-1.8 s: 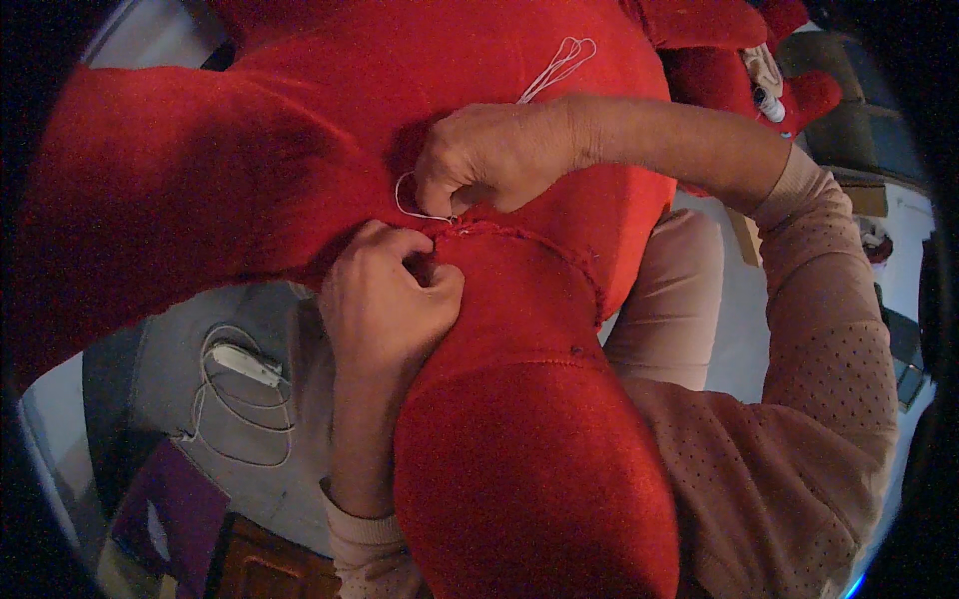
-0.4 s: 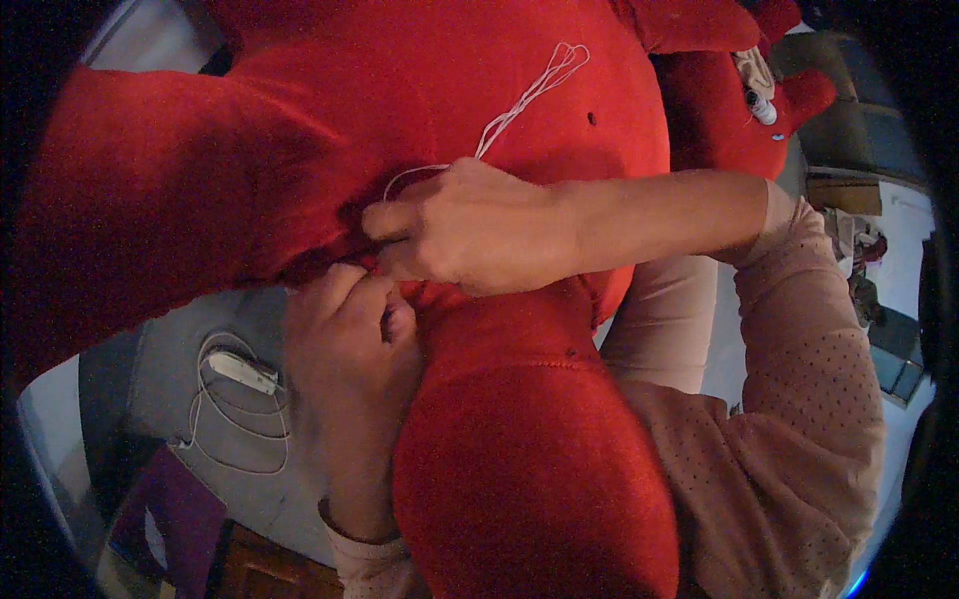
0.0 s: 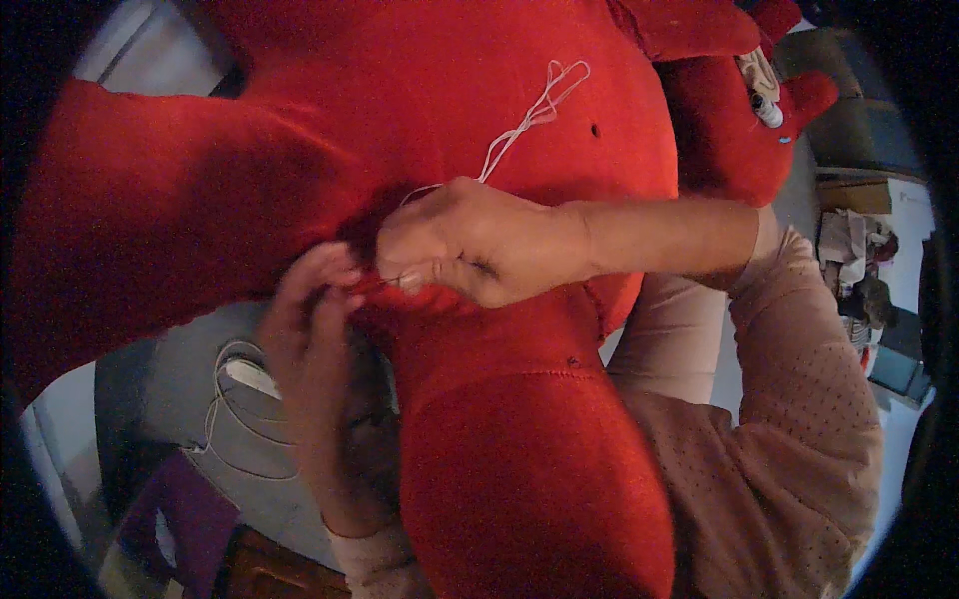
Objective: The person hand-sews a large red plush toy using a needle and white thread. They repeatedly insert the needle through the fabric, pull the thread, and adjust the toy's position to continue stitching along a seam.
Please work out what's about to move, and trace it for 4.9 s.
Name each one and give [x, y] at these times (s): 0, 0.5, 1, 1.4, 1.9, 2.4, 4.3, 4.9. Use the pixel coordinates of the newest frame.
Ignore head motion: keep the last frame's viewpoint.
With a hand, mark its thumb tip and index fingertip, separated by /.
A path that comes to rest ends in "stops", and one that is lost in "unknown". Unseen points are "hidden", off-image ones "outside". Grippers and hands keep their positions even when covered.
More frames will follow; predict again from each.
large red plush toy: [457, 142] [456, 143] [447, 139] [447, 139] [447, 139] [447, 139] [447, 139] [424, 156]
sewing needle with white thread: [385, 280] outside hidden [620, 97] [477, 189] [482, 149] hidden [503, 215]
left hand: [335, 284]/[335, 255] [411, 240]/[435, 248] [408, 253]/[417, 255] [434, 348]/[433, 345] [443, 330]/[445, 322] [420, 339]/[413, 331] [353, 216]/[370, 217] [402, 287]/[402, 270]

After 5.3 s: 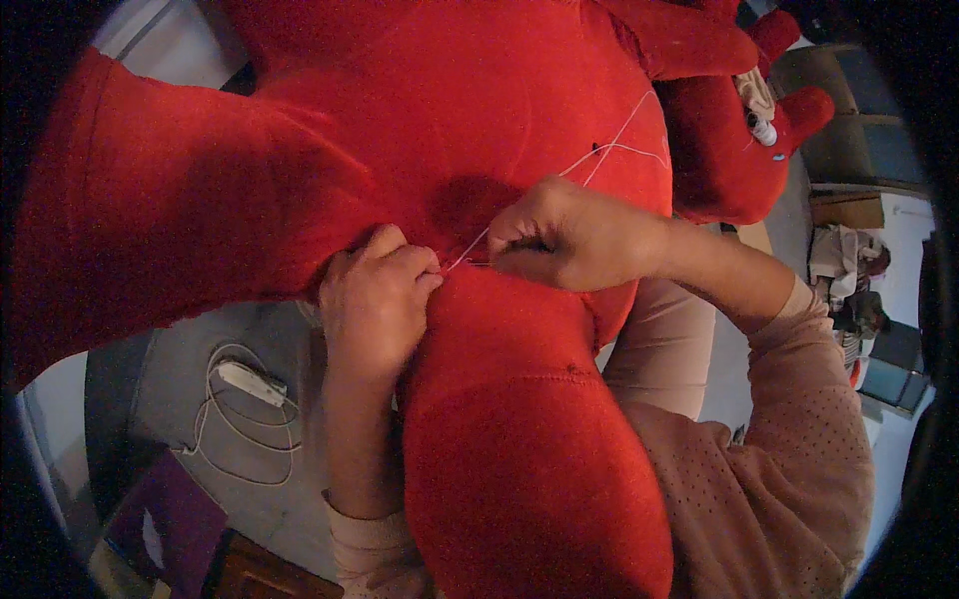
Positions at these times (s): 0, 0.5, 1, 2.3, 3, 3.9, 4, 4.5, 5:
sewing needle with white thread: [477, 264] [457, 268] [456, 267] [449, 271] [451, 270] [445, 279] stops
left hand: [431, 274]/[425, 268] [426, 273]/[419, 267] [425, 274]/[418, 267] [405, 271]/[401, 263] [399, 263]/[391, 259] [401, 262]/[394, 259] stops
right hand: [512, 265]/[511, 266] [484, 270]/[491, 266] [481, 267]/[486, 267] [475, 283]/[480, 266] [481, 279]/[487, 272] [461, 294]/[466, 290] [458, 296]/[464, 292] [474, 301]/[482, 296] [467, 296]/[473, 290]

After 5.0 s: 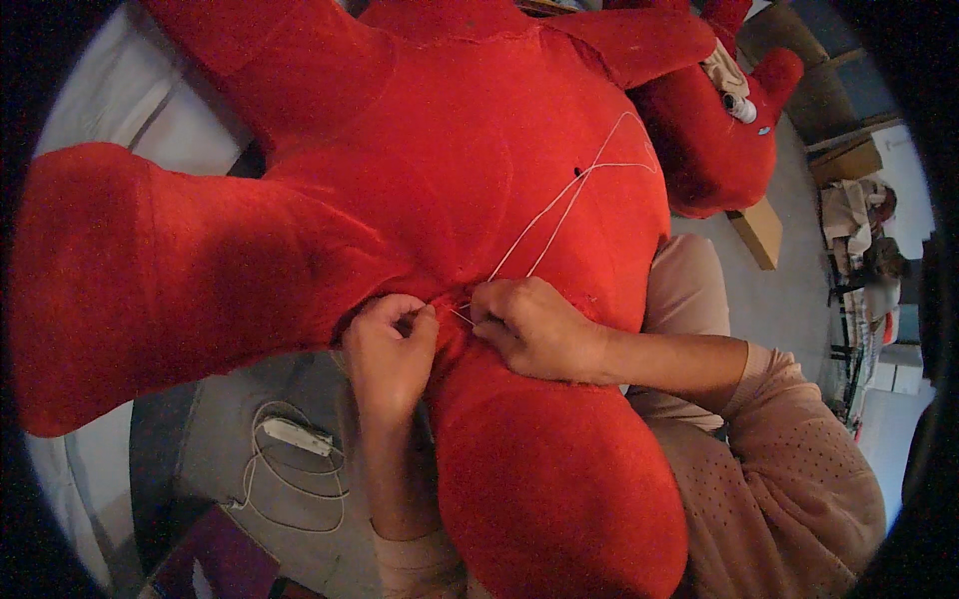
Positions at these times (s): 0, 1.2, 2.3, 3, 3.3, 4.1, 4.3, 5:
sewing needle with white thread: [463, 316] [402, 287] [462, 303] [456, 310] [459, 310] [435, 291] [445, 299] [405, 291]
left hand: [425, 310]/[417, 310] [398, 280]/[397, 283] [418, 302]/[412, 306] [419, 306]/[411, 310] [419, 305]/[411, 308] [426, 302]/[420, 299] [433, 293]/[430, 296] [383, 283]/[381, 287]
right hand: [480, 329]/[485, 323] [430, 306]/[424, 301] [485, 315]/[493, 331] [470, 312]/[476, 314] [471, 313]/[478, 314] [457, 297]/[462, 299] [459, 300]/[460, 302] [416, 300]/[418, 299]

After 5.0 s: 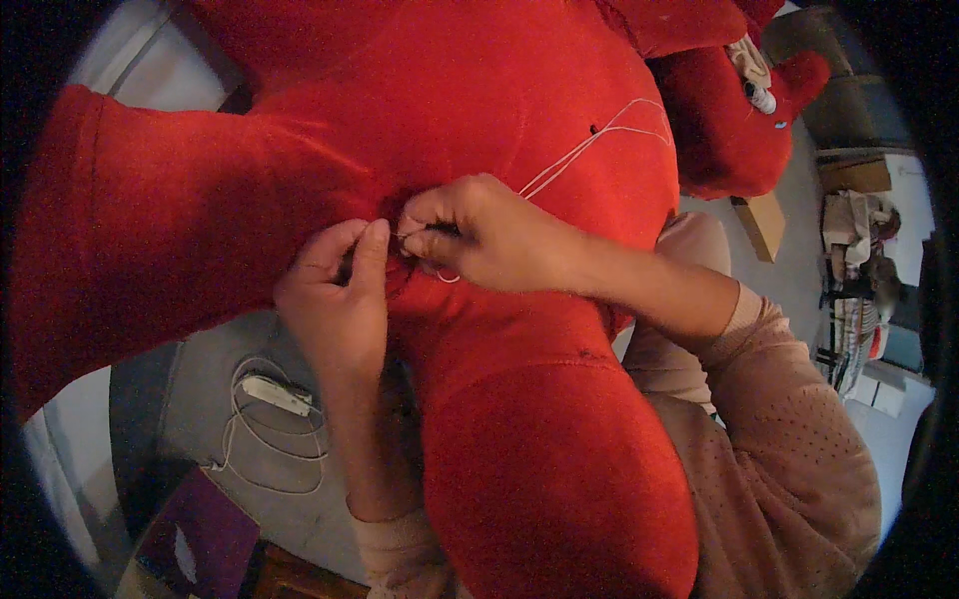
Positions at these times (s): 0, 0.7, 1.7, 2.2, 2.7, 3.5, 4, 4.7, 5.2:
sewing needle with white thread: [397, 235] [620, 3] [445, 238] [446, 246] [451, 233] [450, 226] [451, 232] [451, 226] [453, 243]
left hand: [374, 226]/[371, 231] [414, 263]/[406, 257] [410, 259]/[405, 259] [411, 258]/[405, 259] [410, 255]/[406, 258] [414, 256]/[408, 255] stops
right hand: [410, 246]/[412, 245] outside [481, 232]/[474, 220] [478, 239]/[475, 222] [472, 225]/[465, 224] [466, 213]/[455, 216] [471, 223]/[464, 221] [461, 220]/[453, 222] [462, 236]/[451, 242]

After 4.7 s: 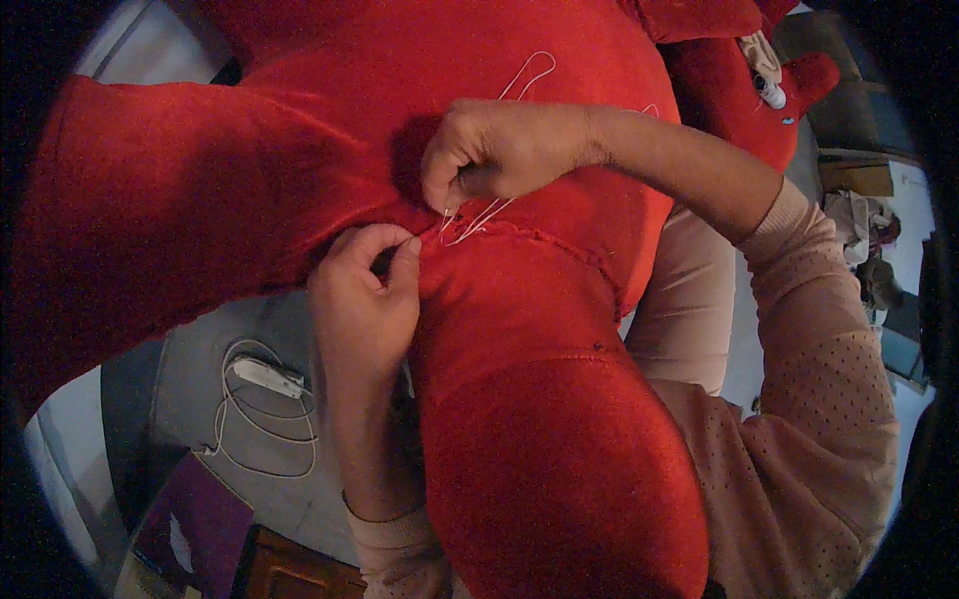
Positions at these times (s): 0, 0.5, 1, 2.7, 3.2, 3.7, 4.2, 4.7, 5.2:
sewing needle with white thread: [447, 216] [448, 233] [449, 237] hidden hidden hidden hidden [736, 33] [452, 178]
left hand: [409, 245]/[402, 243] [411, 242]/[405, 242] [430, 260]/[411, 256] [386, 226]/[412, 227] [389, 227]/[410, 230] [169, 429]/[174, 432] unknown
right hand: [458, 209]/[449, 211] [458, 226]/[446, 233] [462, 224]/[454, 229] unknown

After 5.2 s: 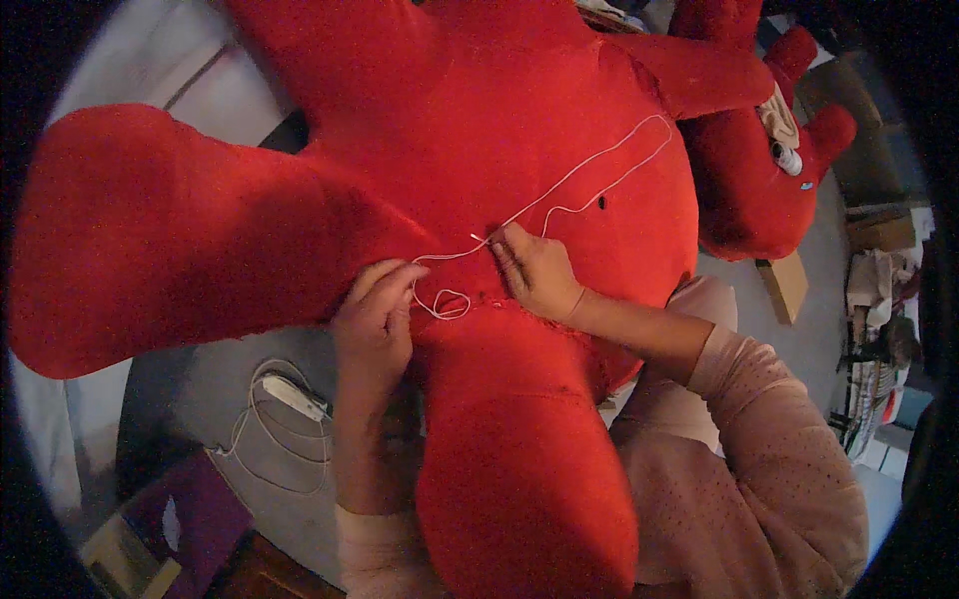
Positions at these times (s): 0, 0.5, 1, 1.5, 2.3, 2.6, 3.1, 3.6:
sewing needle with white thread: [484, 241] [498, 232] [492, 294] [476, 304] [473, 301] [476, 304] [465, 301] [459, 297]
left hand: [429, 291]/[421, 274] [453, 299]/[444, 293] [411, 267]/[421, 263] [409, 274]/[418, 266] [410, 296]/[413, 296] [414, 303]/[418, 304] [421, 308]/[424, 312] [410, 304]/[414, 299]
right hand: [495, 251]/[500, 245] [501, 240]/[503, 235] [514, 295]/[518, 296] [497, 308]/[496, 306] [491, 311]/[495, 316] [492, 311]/[492, 318] [480, 306]/[482, 311] [475, 304]/[479, 300]

